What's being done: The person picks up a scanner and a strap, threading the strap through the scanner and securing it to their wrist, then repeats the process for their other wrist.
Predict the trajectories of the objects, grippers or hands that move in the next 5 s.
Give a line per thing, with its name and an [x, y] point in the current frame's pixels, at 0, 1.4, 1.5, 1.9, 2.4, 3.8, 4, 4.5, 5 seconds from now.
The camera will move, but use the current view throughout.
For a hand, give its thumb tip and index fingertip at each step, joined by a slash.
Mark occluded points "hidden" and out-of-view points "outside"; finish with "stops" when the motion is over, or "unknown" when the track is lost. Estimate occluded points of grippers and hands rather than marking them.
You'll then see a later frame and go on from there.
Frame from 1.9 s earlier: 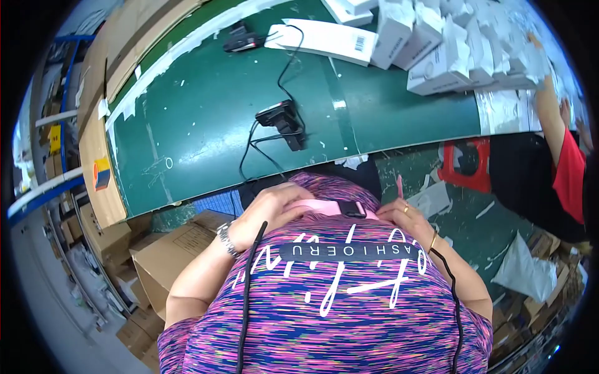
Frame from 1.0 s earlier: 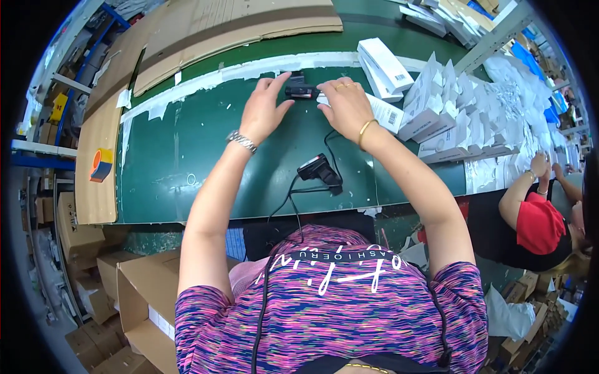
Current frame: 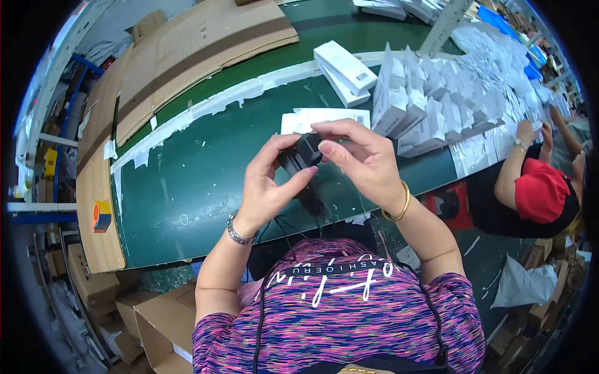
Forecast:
black scanner with wrist strap: [301, 155] [323, 174] [322, 172] [338, 148] [346, 139] [339, 157] [343, 172] [361, 152] [341, 213]
left hand: [309, 171]/[300, 139] [311, 146]/[320, 139] [311, 141]/[319, 136] [315, 132]/[326, 129] [335, 168]/[331, 154] [332, 180]/[328, 176] [333, 187]/[330, 179] [328, 178]/[330, 163] [316, 178]/[321, 164]
right hand: [326, 146]/[317, 130] [347, 133]/[345, 131] [352, 137]/[351, 132] [347, 136]/[341, 143] [359, 134]/[349, 139] [347, 137]/[322, 132] [342, 146]/[322, 135] [358, 138]/[327, 134] [344, 184]/[330, 167]

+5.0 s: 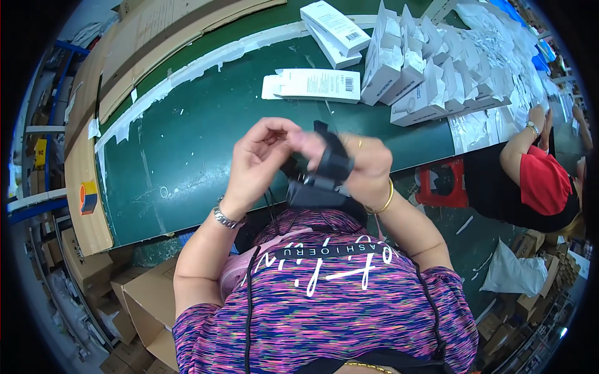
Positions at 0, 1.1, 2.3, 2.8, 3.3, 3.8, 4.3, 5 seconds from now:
black scanner with wrist strap: [320, 182] [375, 142] [360, 177] [382, 168] [355, 177] [345, 181] [368, 136] [337, 106]
left hand: [294, 142]/[300, 127] [331, 183]/[337, 175] [321, 157]/[331, 144] [347, 174]/[346, 158] [330, 158]/[331, 145] [326, 158]/[328, 146] [326, 144]/[322, 136] [312, 140]/[309, 124]
right hand: [324, 149]/[309, 130] [368, 115]/[350, 96] [355, 167]/[361, 115] [379, 160]/[391, 104] [341, 171]/[363, 116] [336, 147]/[336, 117] [353, 139]/[338, 99] [333, 146]/[327, 134]

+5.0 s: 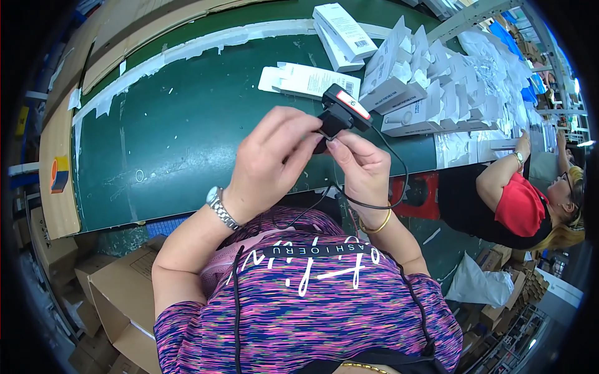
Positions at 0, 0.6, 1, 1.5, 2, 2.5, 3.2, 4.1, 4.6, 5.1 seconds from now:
black scanner with wrist strap: [344, 109] [346, 108] [341, 128] [336, 134] [325, 143] [298, 159] [306, 144] [301, 134] [309, 132] [330, 123]
left hand: [317, 139]/[316, 122] [313, 142]/[314, 123] [325, 153]/[316, 108] [320, 170]/[313, 150] [320, 176]/[318, 160] [290, 135]/[291, 118] [314, 141]/[303, 124] [316, 130]/[304, 127] [305, 125]/[300, 112] [312, 143]/[314, 128]
right hand: [331, 147]/[327, 135] [334, 153]/[336, 140] [335, 144]/[329, 128] [333, 124]/[321, 101] [337, 114]/[309, 90] [305, 127]/[305, 81] [293, 117]/[284, 79] [281, 96]/[283, 57] [283, 64]/[291, 44] [290, 58]/[284, 52]

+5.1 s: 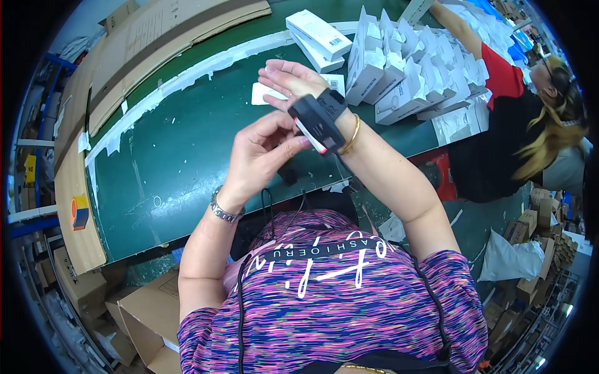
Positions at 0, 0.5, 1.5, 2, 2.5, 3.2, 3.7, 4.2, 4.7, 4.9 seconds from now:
black scanner with wrist strap: [318, 122] [318, 148] [310, 137] [306, 180] [337, 141] [375, 130] [386, 129] [404, 140] [393, 152] [359, 154]
left hand: [304, 143]/[304, 129] [302, 156]/[303, 144] [310, 132]/[290, 101] [311, 131]/[333, 103] [206, 81]/[214, 73] [348, 137]/[343, 121] [339, 151]/[337, 146] [342, 137]/[346, 129] [338, 136]/[338, 117] [330, 143]/[330, 121]
right hand: [269, 70]/[264, 67] [232, 83]/[226, 75] [259, 114]/[261, 107] [261, 166]/[261, 161] [225, 72]/[212, 70] outside outside [324, 4]/outside [328, 9]/[316, 12] [270, 35]/[260, 46]

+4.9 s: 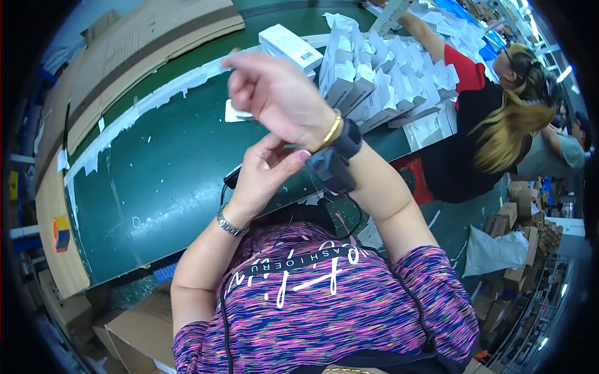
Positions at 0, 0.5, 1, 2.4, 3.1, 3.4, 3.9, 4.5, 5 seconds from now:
black scanner with wrist strap: [333, 166] [301, 153] [289, 165] [287, 138] [293, 149] [296, 155] [318, 164] [329, 207] [321, 207]
left hand: [305, 157]/[303, 135] [265, 144]/[265, 142] [291, 152]/[291, 127] [265, 144]/[253, 124] [303, 149]/[294, 134] [307, 154]/[295, 141] [264, 170]/[258, 160] [241, 184]/[233, 165] [231, 175]/[227, 150]
right hand: [246, 52]/[236, 63] [207, 101]/[210, 97] [235, 124]/[238, 121] [180, 63]/[185, 70] [225, 28]/[212, 34] [212, 50]/[209, 51] [225, 103]/[223, 103] [259, 186]/[255, 156] [247, 176]/[237, 138]

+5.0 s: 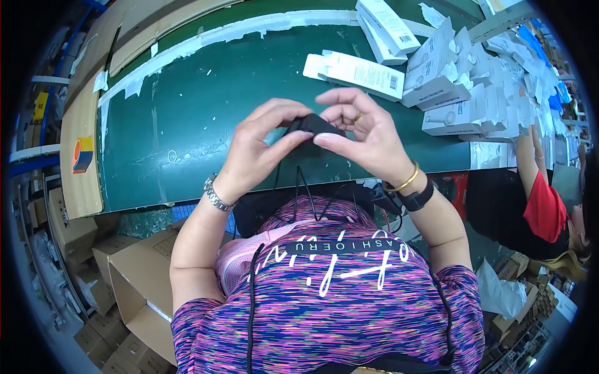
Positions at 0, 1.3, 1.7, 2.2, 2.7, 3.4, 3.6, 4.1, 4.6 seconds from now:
black scanner with wrist strap: [390, 197] [386, 193] [379, 184] [371, 163] [350, 198] [349, 184] [347, 177] [354, 179] [392, 190]
black scanner with wrist strap: [312, 128] [298, 120] [295, 107] [250, 83] [209, 83] [218, 60] [236, 77] [237, 76] [249, 78]
left hand: [303, 135]/[307, 106] [277, 99]/[285, 95] [274, 119]/[282, 116] [212, 152]/[213, 130] [250, 110]/[257, 76] [257, 74]/[270, 49] [275, 76]/[295, 65] [275, 89]/[280, 90] [292, 118]/[283, 123]
right hand: [323, 141]/[321, 97] [312, 133]/[312, 106] [301, 107]/[301, 102] outside [264, 91]/[260, 69] [268, 92]/[261, 78] [274, 67]/[270, 54] [283, 80]/[279, 54] [305, 98]/[283, 83]

